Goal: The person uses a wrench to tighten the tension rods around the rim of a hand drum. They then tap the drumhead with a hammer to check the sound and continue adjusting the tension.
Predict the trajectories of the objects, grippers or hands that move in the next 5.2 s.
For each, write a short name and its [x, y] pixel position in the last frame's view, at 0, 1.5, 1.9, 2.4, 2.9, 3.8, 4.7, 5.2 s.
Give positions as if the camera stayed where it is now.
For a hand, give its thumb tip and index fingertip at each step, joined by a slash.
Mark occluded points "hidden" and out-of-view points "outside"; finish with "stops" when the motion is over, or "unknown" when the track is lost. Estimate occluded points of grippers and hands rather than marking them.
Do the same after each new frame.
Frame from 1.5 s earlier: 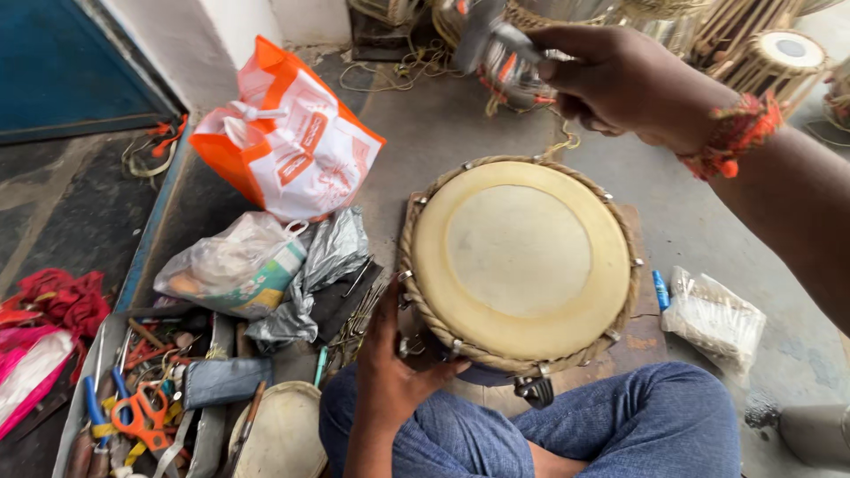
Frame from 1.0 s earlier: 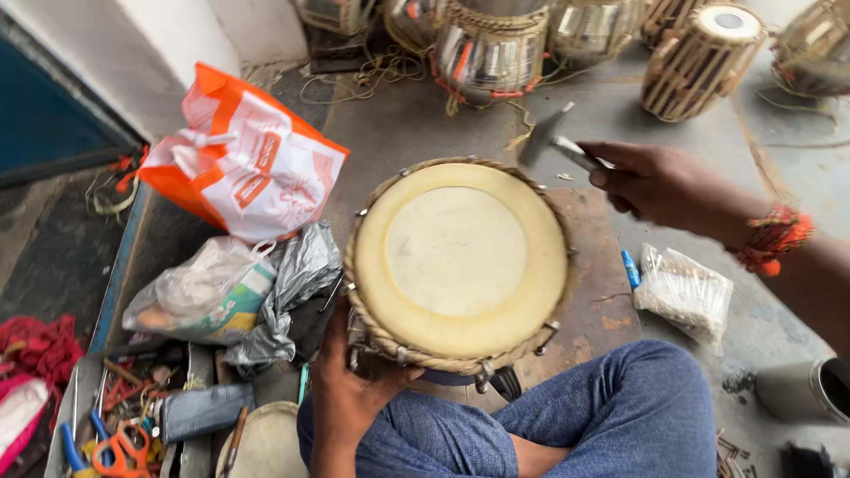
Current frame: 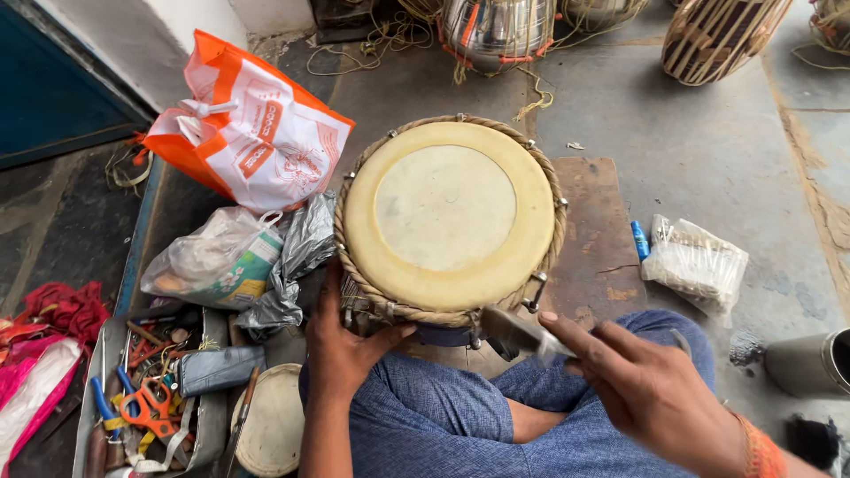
dark wooden hand drum with cream head: [450, 222] [458, 221] [458, 221] [481, 224] [492, 228] [483, 233] stops
small steel hammer: [545, 343] [614, 272] stops
small steel wrench: hidden [572, 459] [529, 405] [540, 405] [499, 436] [544, 416] [462, 474] [533, 422]
left hand: [409, 325]/[338, 258] [584, 441]/[568, 368] [463, 341]/[364, 200] [537, 338]/[479, 253] [582, 364]/[506, 252] [537, 345]/[506, 286] [536, 365]/[504, 305] [535, 347]/[506, 289]
right hand: [590, 374]/[566, 308] [582, 438]/[564, 434] [547, 414]/[526, 414] [549, 420]/[533, 417] [497, 424]/[488, 408] [552, 431]/[533, 427] [501, 435]/[474, 423] [542, 447]/[530, 446]

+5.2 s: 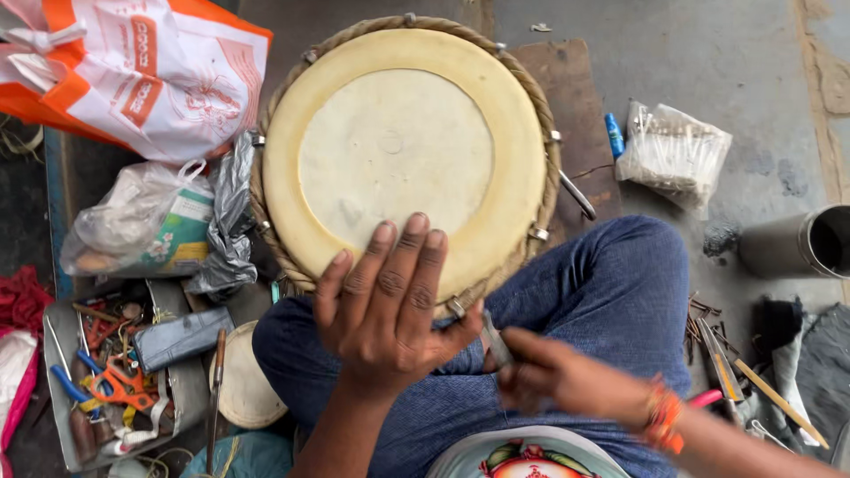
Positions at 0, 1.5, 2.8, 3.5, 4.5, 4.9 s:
small steel wrench: [498, 348] hidden [423, 381] [496, 331] [408, 377] [496, 341]
left hand: [476, 292]/[436, 230] [473, 292]/[434, 234] [470, 286]/[432, 234] [476, 310]/[438, 248] [470, 300]/[437, 243] [476, 309]/[444, 249]
right hand: [508, 371]/[496, 371] [416, 353]/[400, 335] [441, 337]/[418, 337] [518, 371]/[484, 348] [426, 349]/[401, 338] [493, 394]/[496, 376]

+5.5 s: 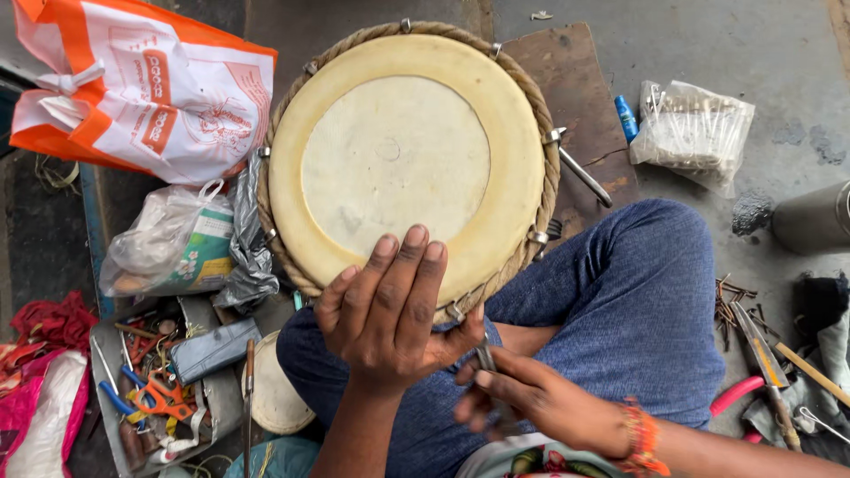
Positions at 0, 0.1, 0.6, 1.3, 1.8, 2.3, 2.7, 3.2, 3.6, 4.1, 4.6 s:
small steel wrench: [491, 376] [470, 387] [419, 385] [516, 326] [463, 380] [491, 364] [513, 351] [465, 351] [489, 374] [501, 372] [502, 391]
left hand: [475, 303]/[437, 248] [475, 300]/[437, 245] [482, 301]/[441, 243] [489, 290]/[446, 234] [481, 285]/[443, 233] [488, 289]/[449, 233] [486, 300]/[448, 245] [332, 387]/[318, 280] [418, 366]/[328, 205] [419, 349]/[338, 205] [489, 307]/[412, 229]
right hand: [488, 374]/[467, 380] [470, 367]/[449, 373] [439, 339]/[416, 333] [522, 358]/[518, 357] [466, 358]/[445, 342] [448, 337]/[431, 327] [498, 390]/[504, 373] [459, 363]/[445, 379] [482, 381]/[454, 372] [500, 380]/[476, 381] [497, 398]/[488, 400]

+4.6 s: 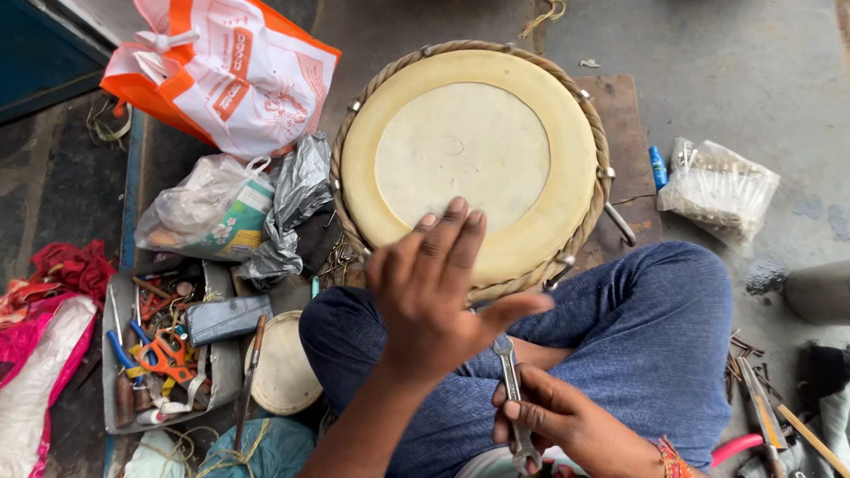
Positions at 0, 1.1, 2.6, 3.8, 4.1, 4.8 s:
small steel wrench: [514, 401] [510, 334] [484, 378] [493, 339] [454, 397] [494, 340]
left hand: [536, 303]/[473, 222] [493, 301]/[478, 248] [488, 314]/[472, 260] [484, 306]/[465, 257] stops
right hand: [510, 406]/[499, 408] [507, 342]/[502, 361] [478, 359]/[464, 366] [504, 348]/[518, 373] [448, 413]/[441, 411] [508, 348]/[520, 374]

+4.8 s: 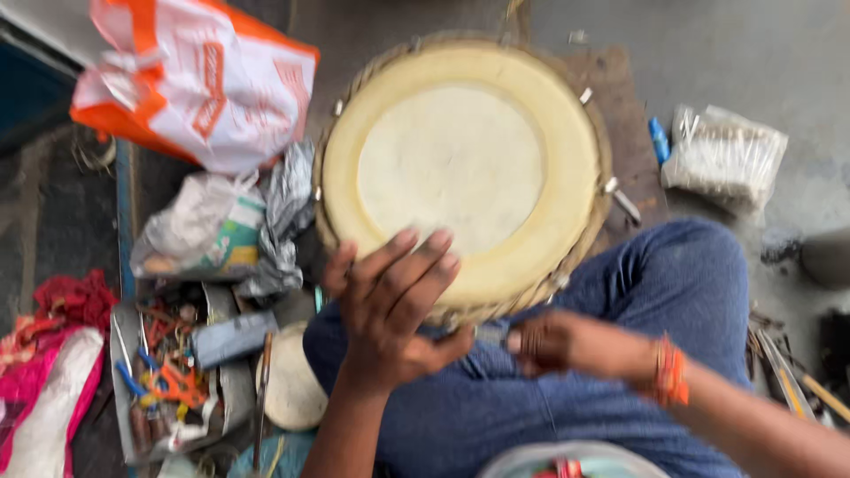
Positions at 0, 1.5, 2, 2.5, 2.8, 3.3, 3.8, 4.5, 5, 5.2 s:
dark wooden hand drum with cream head: [462, 178] [461, 178] [459, 179] [453, 180] [456, 180] [439, 169] [433, 170] [437, 175] stops
small steel wrench: [502, 337] [412, 393] [493, 373] [434, 390] [447, 403] [471, 425] [495, 391] [527, 347] [593, 327] [615, 292]
left hand: [481, 313]/[456, 260] [471, 316]/[449, 266] [466, 314]/[445, 261] [466, 315]/[437, 259] [463, 319]/[438, 263] [404, 309]/[397, 242] [509, 302]/[459, 248] [491, 297]/[457, 259] [493, 330]/[408, 184] [461, 337]/[369, 203]
right hand: [517, 345]/[532, 370] [435, 356]/[417, 357] [505, 384]/[503, 400] [429, 395]/[419, 399] [412, 343]/[395, 339] [466, 438]/[465, 448] [442, 339]/[423, 328] [514, 346]/[548, 371] [587, 324]/[595, 355] [607, 294]/[608, 321]

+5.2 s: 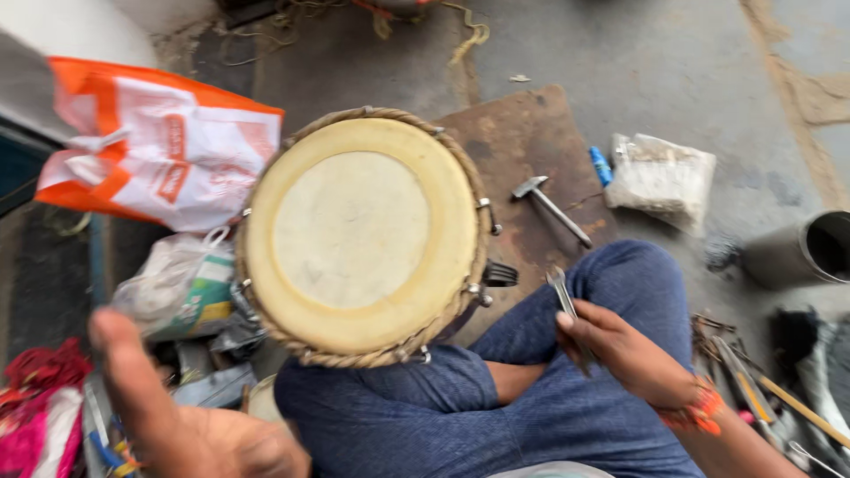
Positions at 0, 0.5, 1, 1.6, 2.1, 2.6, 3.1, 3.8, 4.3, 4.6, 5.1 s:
dark wooden hand drum with cream head: [365, 239] [365, 239] [343, 276] [323, 295] [692, 318] [663, 318] [640, 303] [553, 239] [443, 206] [402, 197] [377, 189]
small steel wrench: [570, 316] [533, 217] [541, 235] [550, 255] stops
small round cream drumhead: [266, 400] [266, 400] [266, 400] [266, 400] [266, 400] [266, 400] [266, 400] [266, 400] [266, 400] [278, 428] [221, 433]
left hand: [399, 382]/[302, 267] [380, 358]/[302, 250] [288, 253]/[230, 198] [186, 259]/[188, 222] [475, 265]/[510, 260] [588, 361]/[547, 291] [590, 350]/[561, 295] [426, 274]/[446, 247] [381, 275]/[382, 259] [245, 362]/[239, 342] [169, 421]/[173, 404]
right hand: [561, 319]/[566, 345] [536, 233]/[536, 233] [478, 229]/[488, 223] [465, 215]/[465, 233] outside [647, 265]/[659, 260] [595, 260]/[611, 257] [468, 202]/[490, 182] [400, 202]/[422, 176] [388, 206]/[416, 182] [436, 286]/[412, 240]

